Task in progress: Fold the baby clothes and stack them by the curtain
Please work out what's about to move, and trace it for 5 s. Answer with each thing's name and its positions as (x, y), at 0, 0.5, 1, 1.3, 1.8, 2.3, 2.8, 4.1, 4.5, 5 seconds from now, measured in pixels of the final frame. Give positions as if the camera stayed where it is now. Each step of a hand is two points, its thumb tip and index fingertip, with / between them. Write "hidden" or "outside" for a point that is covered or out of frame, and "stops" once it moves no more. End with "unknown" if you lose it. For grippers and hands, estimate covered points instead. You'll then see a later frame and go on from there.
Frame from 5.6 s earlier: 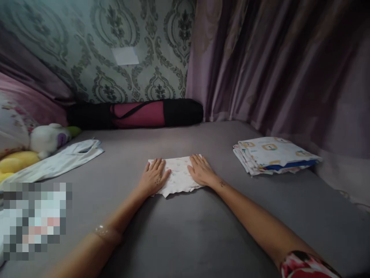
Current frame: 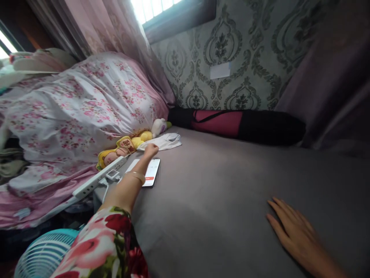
white baby shirt with blue trim: (164, 142) (166, 141) (168, 139) (183, 138) (246, 155) (265, 185) (271, 191) (270, 193) (267, 197) (268, 206)
right hand: (270, 218)/(268, 203) (270, 218)/(268, 203) (270, 217)/(267, 202) (268, 209)/(262, 198) (259, 159)/(260, 154) (310, 168)/(296, 168) (312, 173)/(304, 178) (311, 169)/(303, 172) (327, 184)/(315, 187) (312, 189)/(304, 192)

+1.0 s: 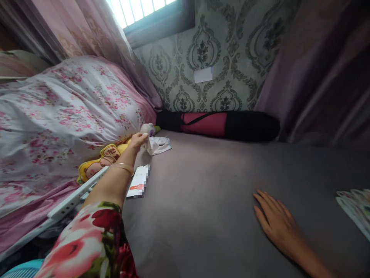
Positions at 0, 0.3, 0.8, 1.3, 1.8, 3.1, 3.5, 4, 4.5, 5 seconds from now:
white baby shirt with blue trim: (156, 144) (171, 142) (230, 155) (247, 181) (254, 185) (253, 188) (250, 192) (252, 200) (242, 192) (235, 152)
left hand: (152, 131)/(149, 134) (172, 119)/(169, 121) (232, 112)/(226, 119) (243, 157)/(244, 150) (249, 164)/(251, 161) (212, 177)/(208, 176) (206, 171)/(208, 161) (225, 180)/(225, 180) (216, 160)/(214, 165) (210, 110)/(206, 114)
right hand: (256, 210)/(253, 196) (254, 202)/(248, 192) (240, 157)/(241, 152) (281, 161)/(271, 163) (284, 166)/(279, 171) (283, 162)/(278, 165) (296, 174)/(288, 177) (286, 179)/(280, 183) (280, 170)/(272, 172) (308, 128)/(292, 131)

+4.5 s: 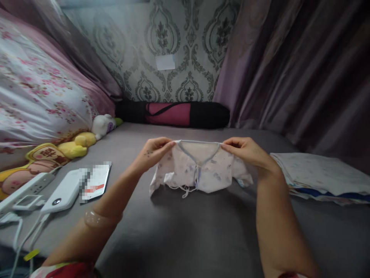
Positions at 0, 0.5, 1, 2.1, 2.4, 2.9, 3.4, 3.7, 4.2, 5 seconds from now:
white baby shirt with blue trim: (199, 168) (190, 134) (192, 133) (197, 131) (198, 147) (194, 138) (188, 190) (187, 202) (190, 189) (189, 173)
left hand: (176, 144)/(176, 149) (160, 93)/(159, 97) (172, 102)/(170, 107) (168, 102)/(169, 108) (177, 108)/(177, 113) (171, 104)/(171, 108) (126, 115)/(132, 116) (170, 154)/(168, 160) (175, 151)/(172, 154) (179, 140)/(177, 144)
right hand: (223, 145)/(220, 148) (232, 108)/(227, 112) (226, 113)/(224, 116) (231, 114)/(227, 118) (224, 113)/(224, 117) (222, 104)/(221, 109) (247, 115)/(241, 120) (206, 156)/(206, 160) (203, 155)/(205, 158) (200, 143)/(200, 144)

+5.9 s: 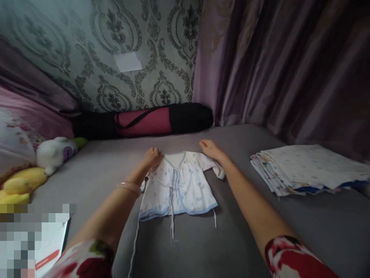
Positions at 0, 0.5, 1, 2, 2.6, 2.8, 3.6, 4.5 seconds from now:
left hand: (162, 154)/(158, 153) (195, 159)/(197, 156) (197, 160)/(197, 154) (197, 161)/(198, 153) (132, 181)/(127, 179) (135, 182)/(130, 184) (110, 176)/(114, 172) (114, 170)/(114, 170)
right hand: (200, 145)/(199, 148) (219, 172)/(224, 173) (222, 153)/(222, 152) (201, 160)/(200, 153) (200, 161)/(199, 155) (190, 157)/(189, 155) (157, 162)/(155, 158) (164, 153)/(162, 153)

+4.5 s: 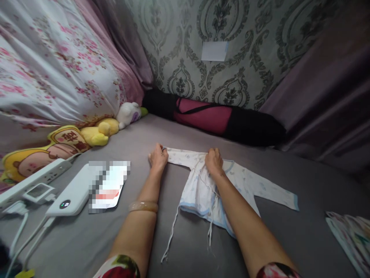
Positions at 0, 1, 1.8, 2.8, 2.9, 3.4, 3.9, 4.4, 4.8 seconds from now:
white baby shirt with blue trim: (219, 192) (217, 189) (224, 197) (222, 193) (221, 192) (225, 197) (223, 195) (226, 200) (222, 195)
left hand: (165, 149)/(163, 149) (164, 150)/(161, 150) (183, 208)/(170, 203) (215, 210)/(211, 203) (209, 208)/(207, 201) (218, 197)/(213, 199) (225, 215)/(223, 215) (213, 233)/(212, 228) (187, 214)/(181, 205)
right hand: (212, 155)/(209, 153) (192, 158)/(196, 152) (264, 201)/(254, 196) (226, 222)/(227, 212) (227, 224)/(227, 211) (240, 206)/(240, 208) (235, 201)/(229, 195) (234, 219)/(229, 224) (262, 244)/(257, 226)

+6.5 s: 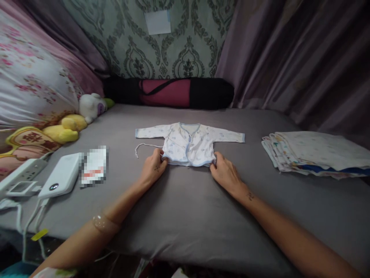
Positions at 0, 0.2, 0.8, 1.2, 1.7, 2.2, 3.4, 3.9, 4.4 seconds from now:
left hand: (166, 159)/(165, 155) (164, 159)/(164, 154) (161, 164)/(165, 164) (186, 147)/(184, 152) (190, 150)/(188, 156) (190, 150)/(188, 156) (184, 155)/(193, 147) (186, 153)/(189, 147) (185, 154)/(187, 148)
right hand: (214, 164)/(214, 156) (217, 163)/(214, 159) (222, 168)/(216, 165) (198, 139)/(197, 144) (189, 136)/(189, 134) (196, 130)/(192, 131) (196, 136)/(192, 134) (196, 154)/(192, 142) (198, 168)/(188, 161)

